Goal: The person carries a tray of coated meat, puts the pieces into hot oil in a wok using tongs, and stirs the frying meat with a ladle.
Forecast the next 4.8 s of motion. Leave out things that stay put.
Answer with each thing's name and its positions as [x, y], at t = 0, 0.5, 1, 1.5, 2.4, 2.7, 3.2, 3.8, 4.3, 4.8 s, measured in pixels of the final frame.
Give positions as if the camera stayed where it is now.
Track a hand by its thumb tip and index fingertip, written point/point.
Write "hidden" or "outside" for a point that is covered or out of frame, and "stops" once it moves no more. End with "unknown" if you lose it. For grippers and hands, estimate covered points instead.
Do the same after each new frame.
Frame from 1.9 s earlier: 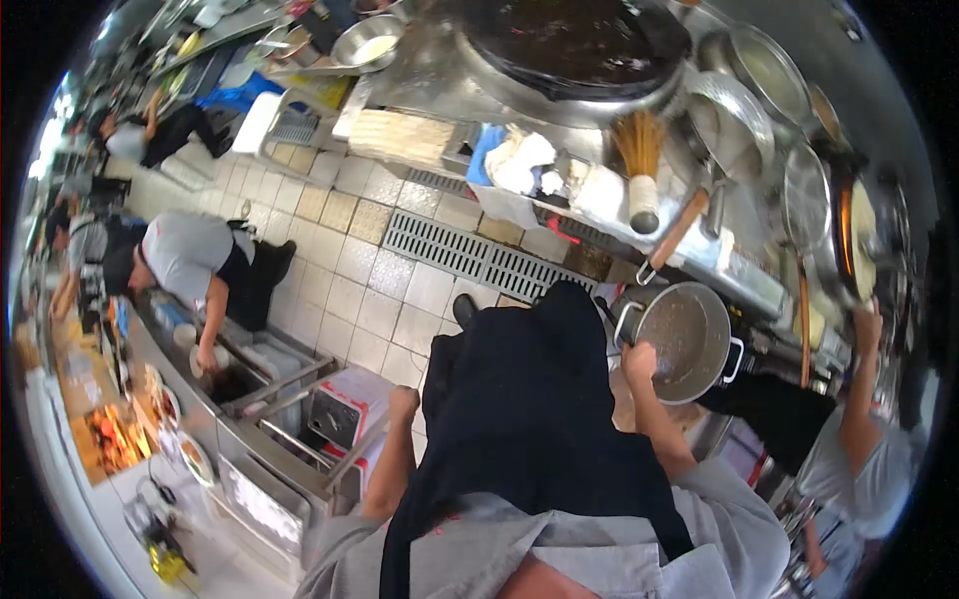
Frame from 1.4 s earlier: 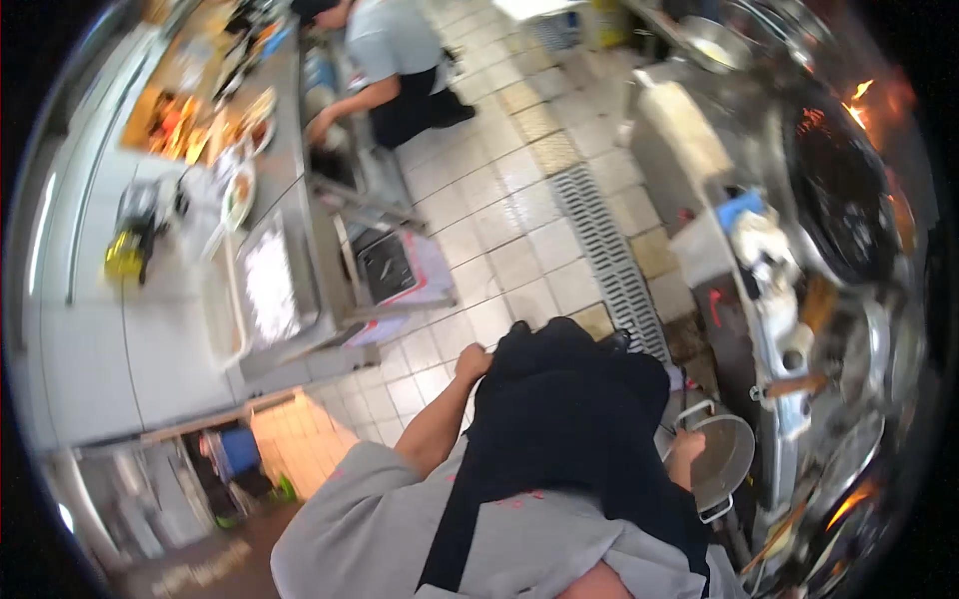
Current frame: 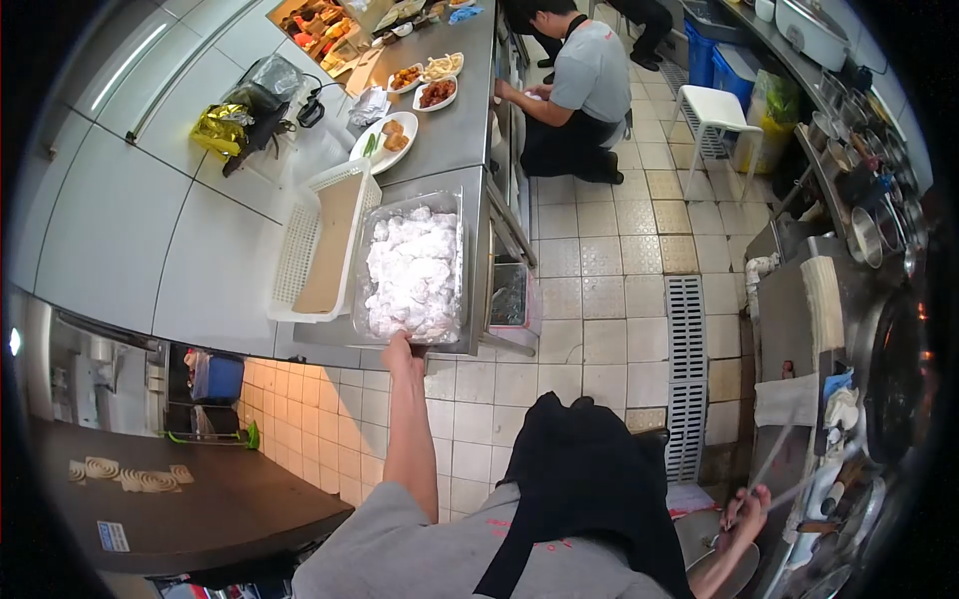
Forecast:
metal tray of coated meat: [412, 271] [410, 273] [417, 283] [457, 308] [845, 306] [850, 305] [853, 295] [853, 288] [856, 298] [854, 302]
metal tongs: [772, 482] [773, 396] [785, 442] [773, 477] [807, 520] [791, 548] [876, 404] [867, 334] hidden hidden
left hand: [407, 332]/[408, 330] [409, 330]/[407, 329] [398, 337]/[396, 325] [389, 359]/[392, 343] [814, 291]/[814, 285] [824, 296]/[823, 292] [819, 286]/[817, 297] [817, 283]/[814, 286] stops
right hand: [752, 496]/[762, 484] [746, 430]/[751, 424] [747, 471]/[740, 479] [735, 498]/[727, 507] [778, 534]/[779, 533] [768, 547]/[762, 542] [859, 437]/[864, 439] [870, 386]/[879, 373] unknown

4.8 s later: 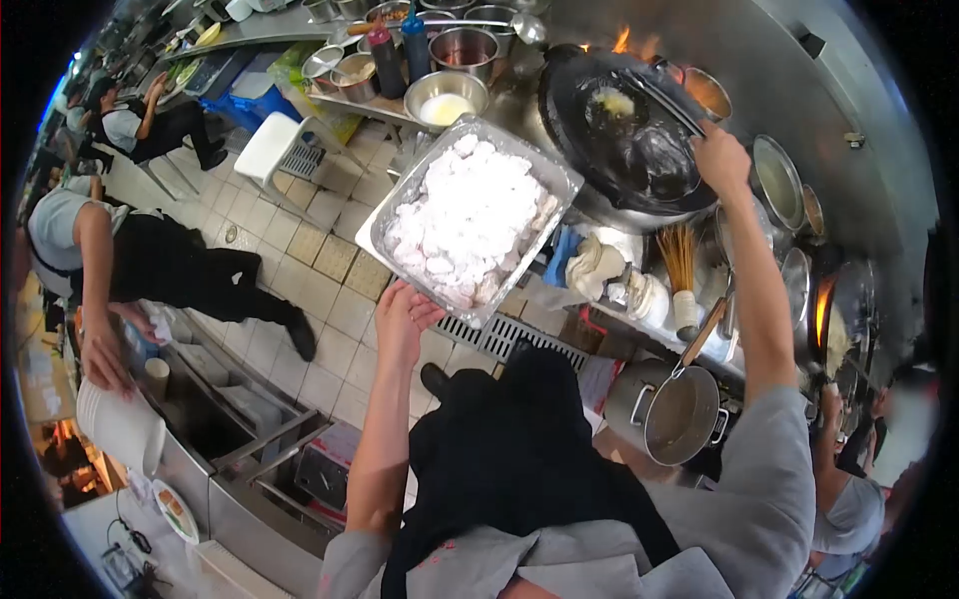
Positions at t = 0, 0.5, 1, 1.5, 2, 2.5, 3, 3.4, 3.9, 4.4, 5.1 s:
metal tongs: [668, 103] [566, 209] [625, 180] [626, 171] [684, 131] [570, 211] [681, 140] [550, 241] [641, 134] [528, 223] [678, 141]
right hand: [701, 138]/[702, 129] [621, 226]/[617, 205] [684, 208]/[677, 185] [684, 201]/[679, 177] [711, 166]/[715, 158] [630, 231]/[626, 211] [710, 174]/[716, 161] [609, 269]/[605, 242] [680, 158]/[685, 153] [585, 245]/[582, 222] [706, 168]/[712, 156]

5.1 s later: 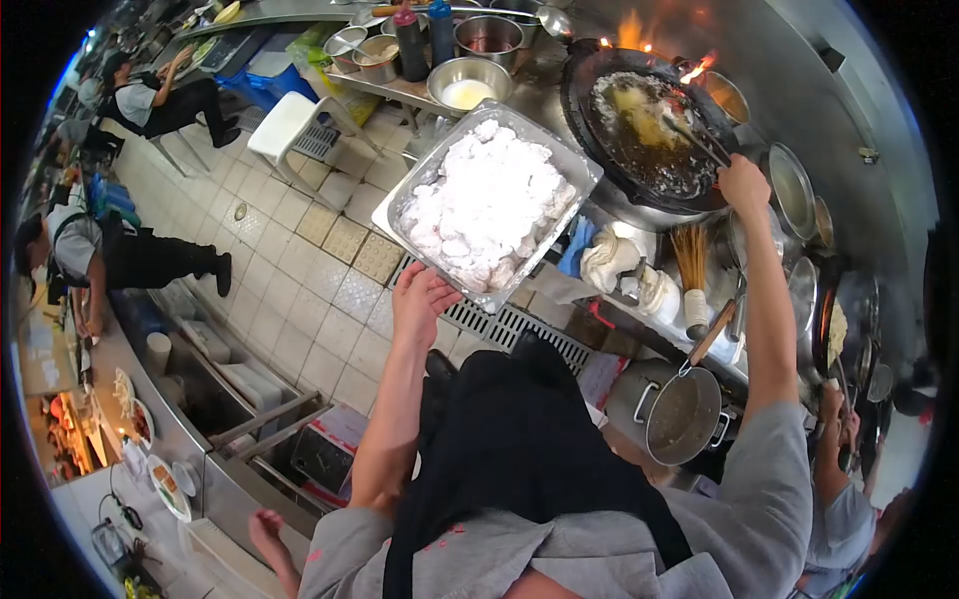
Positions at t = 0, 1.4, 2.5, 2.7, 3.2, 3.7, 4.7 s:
metal tongs: [698, 141] [668, 112] [661, 158] [682, 156] [576, 226] [687, 161] [564, 222]
right hand: [725, 169]/[731, 158] [705, 141]/[707, 128] [712, 209]/[714, 190] [721, 192]/[726, 177] [636, 249]/[633, 224] [727, 202]/[734, 187] [630, 269]/[628, 241]

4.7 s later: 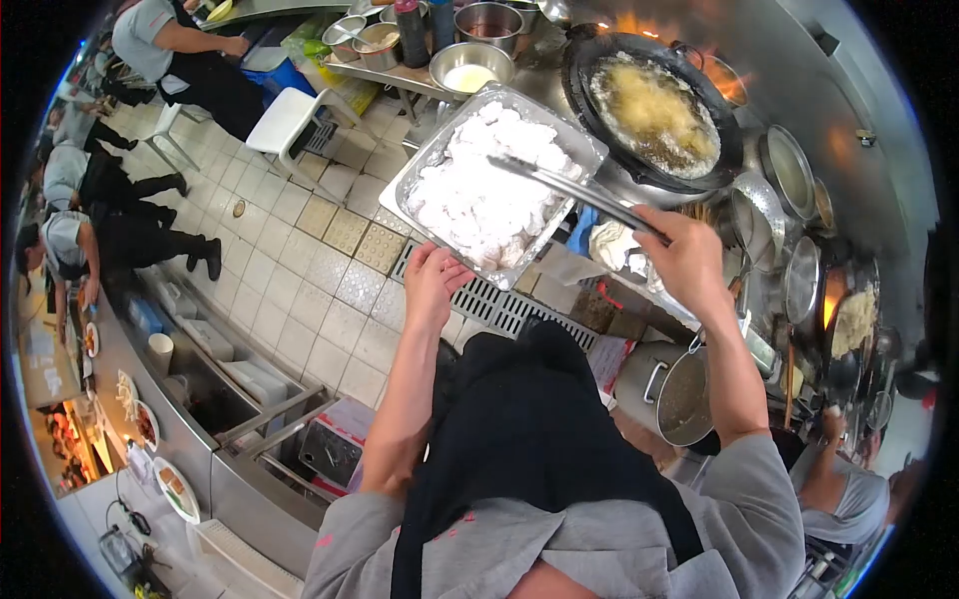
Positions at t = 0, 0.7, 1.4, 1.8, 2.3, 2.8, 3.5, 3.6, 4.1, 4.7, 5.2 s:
metal tongs: [578, 193] [547, 211] [705, 162] [645, 183] [519, 179] [718, 157] [590, 175] [561, 158] [689, 150] [554, 152] [646, 133]
right hand: [645, 238]/[641, 211] [611, 245]/[607, 218] [737, 195]/[742, 180] [695, 227]/[697, 202] [567, 208]/[567, 192] [745, 191]/[749, 183] [638, 211]/[644, 190] [602, 192]/[607, 173] [719, 183]/[724, 172] [603, 185]/[611, 179] [696, 184]/[701, 164]

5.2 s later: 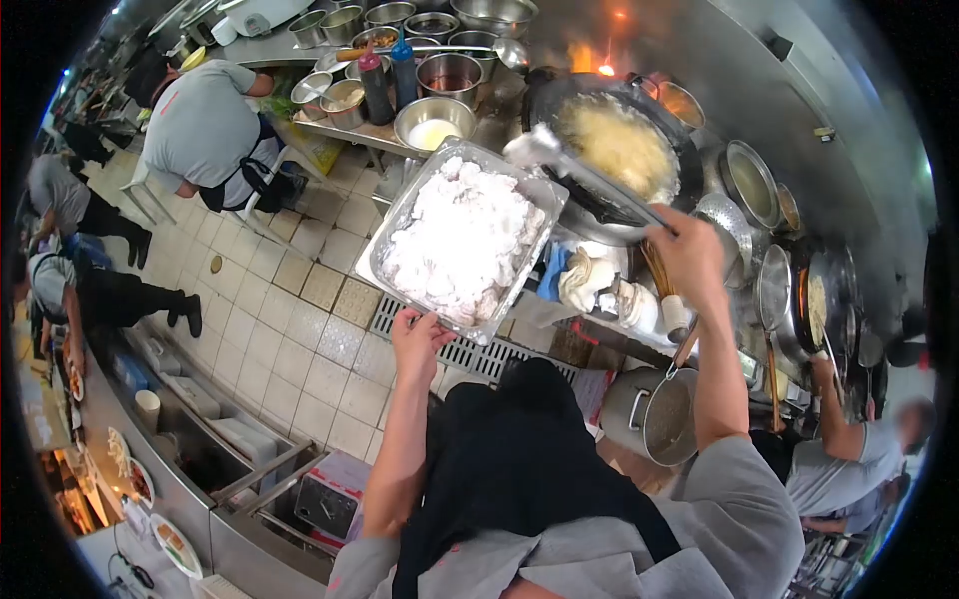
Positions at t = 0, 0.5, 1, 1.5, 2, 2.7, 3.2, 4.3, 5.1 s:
metal tongs: [604, 184] [602, 163] [518, 210] [610, 190] [656, 187] [536, 223] [615, 160] [658, 180] [522, 208]
right hand: [655, 228]/[659, 207] [637, 195]/[642, 178] [561, 239]/[568, 234] [647, 238]/[653, 219] [687, 228]/[690, 214] [586, 258]/[588, 243] [641, 195]/[648, 184] [688, 224]/[693, 215] [567, 236]/[577, 223]

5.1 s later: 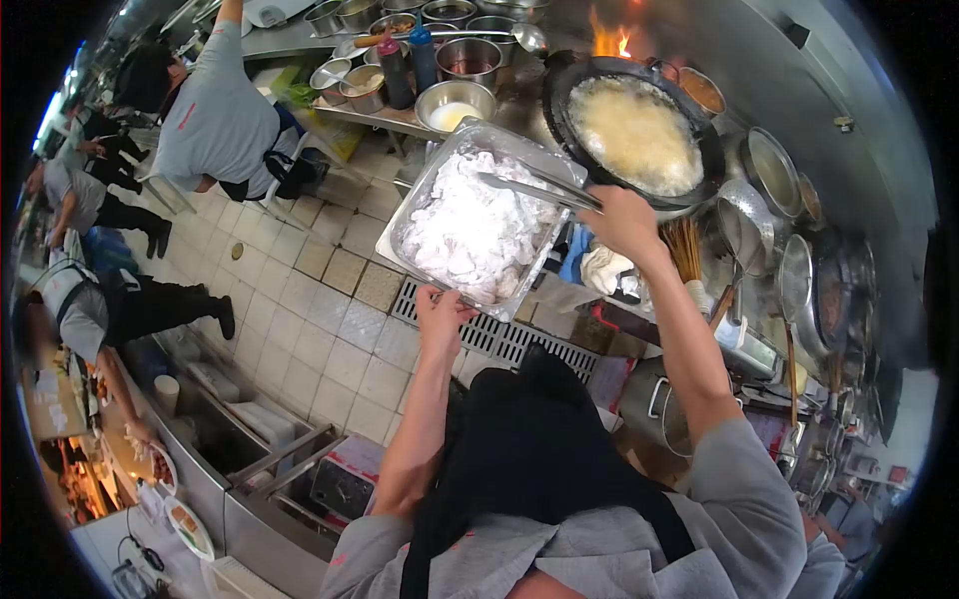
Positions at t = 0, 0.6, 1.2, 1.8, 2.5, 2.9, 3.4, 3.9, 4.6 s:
metal tongs: [542, 186] [555, 189] [642, 174] [512, 198] [660, 130] [679, 95] [678, 117] [534, 214] [685, 146]
right hand: [588, 213]/[598, 201] [606, 219]/[607, 203] [678, 212]/[683, 196] [555, 229]/[560, 218] [697, 173]/[698, 166] [696, 120]/[700, 118] [713, 155]/[719, 144] [576, 241]/[588, 232] [714, 183]/[719, 179]

